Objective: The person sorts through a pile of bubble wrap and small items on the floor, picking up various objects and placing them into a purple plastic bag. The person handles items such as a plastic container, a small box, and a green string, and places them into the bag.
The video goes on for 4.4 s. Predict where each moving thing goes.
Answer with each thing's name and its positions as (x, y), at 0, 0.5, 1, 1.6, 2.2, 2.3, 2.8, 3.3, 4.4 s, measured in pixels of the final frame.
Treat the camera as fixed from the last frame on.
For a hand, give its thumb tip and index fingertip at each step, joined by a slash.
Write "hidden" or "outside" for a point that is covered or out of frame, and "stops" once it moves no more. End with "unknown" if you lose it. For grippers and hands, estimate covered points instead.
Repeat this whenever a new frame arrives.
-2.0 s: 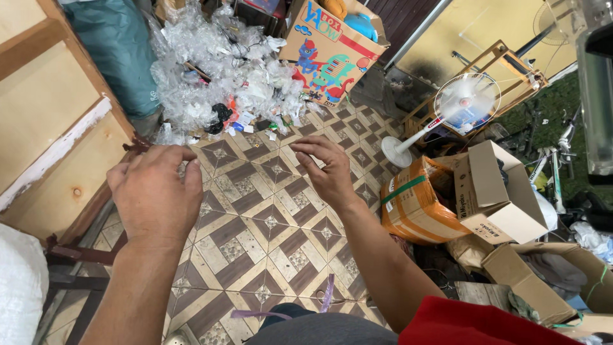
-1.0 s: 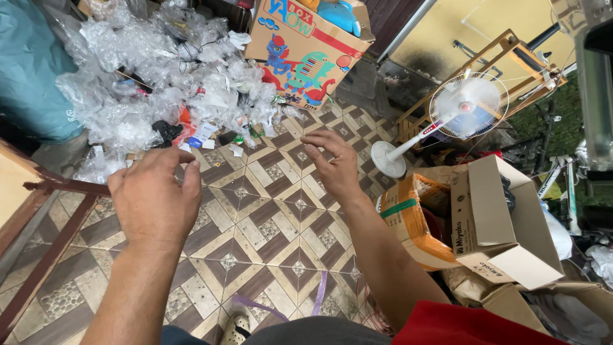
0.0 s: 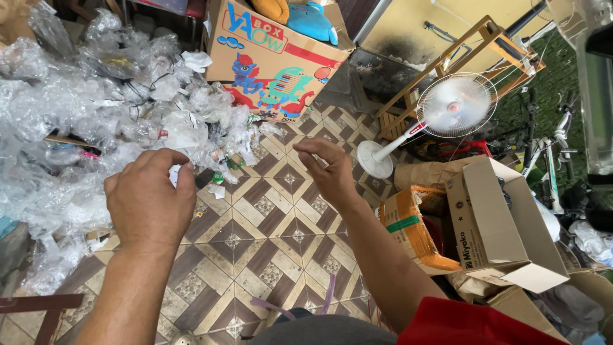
left hand: (188, 167)/(182, 161) (235, 129)/(227, 119) (245, 121)/(237, 114) (216, 106)/(206, 97) (208, 98)/(194, 86) (209, 102)/(199, 94) (202, 108)/(192, 102) (199, 112)/(189, 104) (185, 129)/(173, 128)
right hand: (298, 154)/(295, 140) (319, 123)/(317, 108) (318, 107)/(313, 96) (292, 91)/(285, 78) (286, 67)/(280, 57) (284, 66)/(277, 57) (265, 66)/(258, 60) (256, 84)/(247, 78) (259, 168)/(231, 158)

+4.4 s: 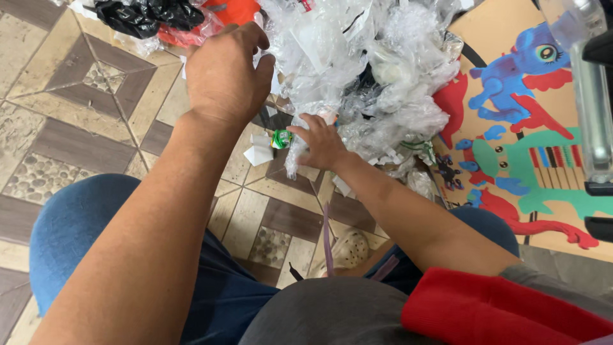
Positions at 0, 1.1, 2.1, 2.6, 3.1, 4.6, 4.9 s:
green wrapper with white paper scrap: (279, 141) (279, 141) (246, 153) (302, 86) (359, 79) (429, 112) (444, 122)
crumpled clear bubble wrap piece: (296, 156) (159, 60) (228, 85) (258, 96) (249, 74) (349, 162) (391, 251)
left hand: (268, 61)/(259, 49) (202, 48)/(188, 19) (210, 47)/(196, 3) (283, 96)/(268, 58) (267, 65)/(251, 12) (297, 106)/(271, 25) (289, 113)/outside
right hand: (300, 161)/(289, 128) (228, 99)/(221, 69) (253, 160)/(252, 130) (312, 79)/(323, 33) (359, 72)/(411, 13) (407, 94)/(459, 43) (419, 104)/(490, 55)

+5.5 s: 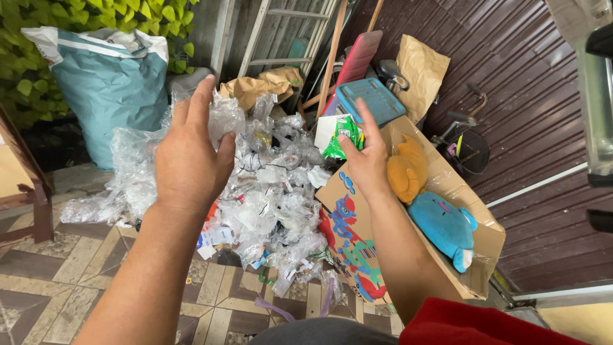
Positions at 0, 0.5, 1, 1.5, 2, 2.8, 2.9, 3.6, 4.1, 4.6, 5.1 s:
green wrapper with white paper scrap: (340, 136) (330, 138) (286, 132) (233, 133) (193, 124) (125, 104) (113, 106) (42, 97) (2, 79) (2, 89) outside
crumpled clear bubble wrap piece: (224, 119) (202, 130) (133, 141) (32, 164) outside outside outside outside outside outside outside
left hand: (230, 141)/(215, 96) (212, 145)/(188, 92) (141, 158)/(113, 116) (41, 171)/(10, 129) outside outside outside outside outside outside outside
right hand: (340, 140)/(363, 103) (331, 139)/(352, 103) (289, 133)/(299, 95) (237, 134)/(241, 93) (196, 123)/(193, 83) (128, 106)/(133, 54) (117, 105)/(108, 57) (39, 97)/(36, 41) outside/(10, 16) (1, 93)/(8, 39) outside

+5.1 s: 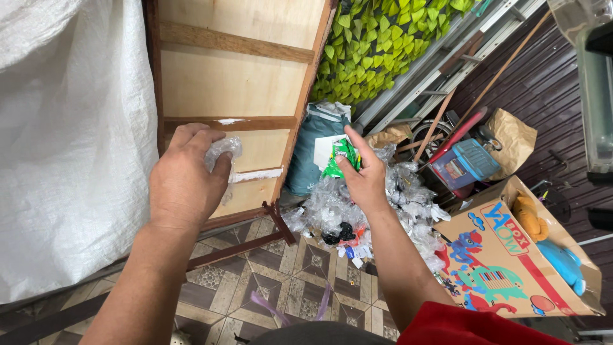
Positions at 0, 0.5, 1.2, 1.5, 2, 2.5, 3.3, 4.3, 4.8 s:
green wrapper with white paper scrap: (338, 156) (337, 159) (278, 160) (222, 158) (65, 133) outside outside hidden hidden
crumpled clear bubble wrap piece: (224, 153) (213, 160) (50, 156) outside hidden outside hidden hidden hidden
left hand: (227, 156)/(219, 130) (214, 160)/(201, 121) (70, 168)/(15, 103) outside unknown
right hand: (337, 158)/(348, 127) (335, 158)/(346, 126) (278, 162)/(296, 121) (220, 156)/(232, 110) (61, 135)/(61, 71) outside outside outside outside

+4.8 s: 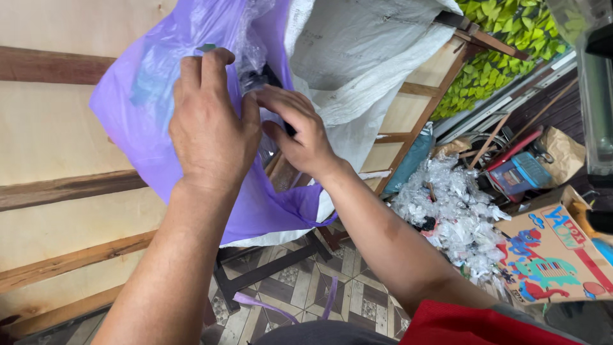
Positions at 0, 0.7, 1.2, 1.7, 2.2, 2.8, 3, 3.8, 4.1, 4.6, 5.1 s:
purple plastic bag: (206, 129) (231, 157) (231, 157) hidden hidden hidden hidden hidden hidden hidden hidden
left hand: (250, 97)/(235, 70) (413, 161)/(415, 146) (456, 173)/(456, 160) (458, 178)/(458, 169) (473, 169)/(474, 161) (507, 180)/(507, 174) (522, 184)/(522, 178) (548, 189)/(547, 184) (559, 180)/(559, 175) (572, 177)/(572, 172) (580, 181)/(579, 174)
right hand: (272, 128)/(263, 100) (449, 190)/(449, 175) (499, 203)/(499, 191) (523, 206)/(536, 192) (541, 214)/(552, 204) (565, 228)/(570, 220) (577, 227)/(584, 219) (598, 228)/(605, 219) (606, 221)/outside outside outside

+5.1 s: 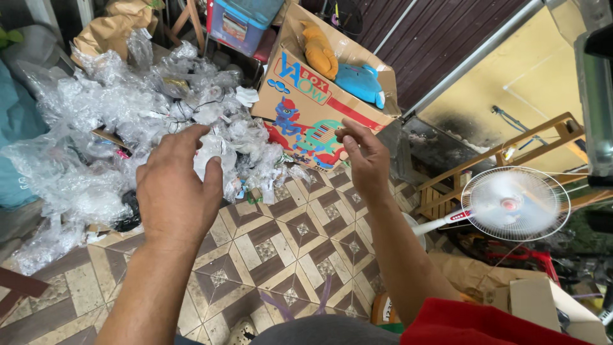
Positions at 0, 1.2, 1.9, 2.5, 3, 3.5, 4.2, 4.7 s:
small light blue wrapper: hidden (226, 229) (226, 229) (226, 229) (226, 229) (226, 229) (226, 229) (218, 256)
left hand: (213, 162)/(207, 140) (227, 155)/(220, 140) (206, 177)/(198, 166) (199, 184)/(192, 173) (192, 181)/(183, 171) (185, 176)/(179, 167) (176, 190)/(166, 178) (175, 186)/(166, 178)
right hand: (345, 139)/(344, 123) (330, 125)/(324, 115) (294, 126)/(286, 115) (285, 128)/(275, 119) (264, 142)/(255, 138) (247, 172)/(234, 159) (264, 190)/(230, 196) (265, 193)/(245, 180)

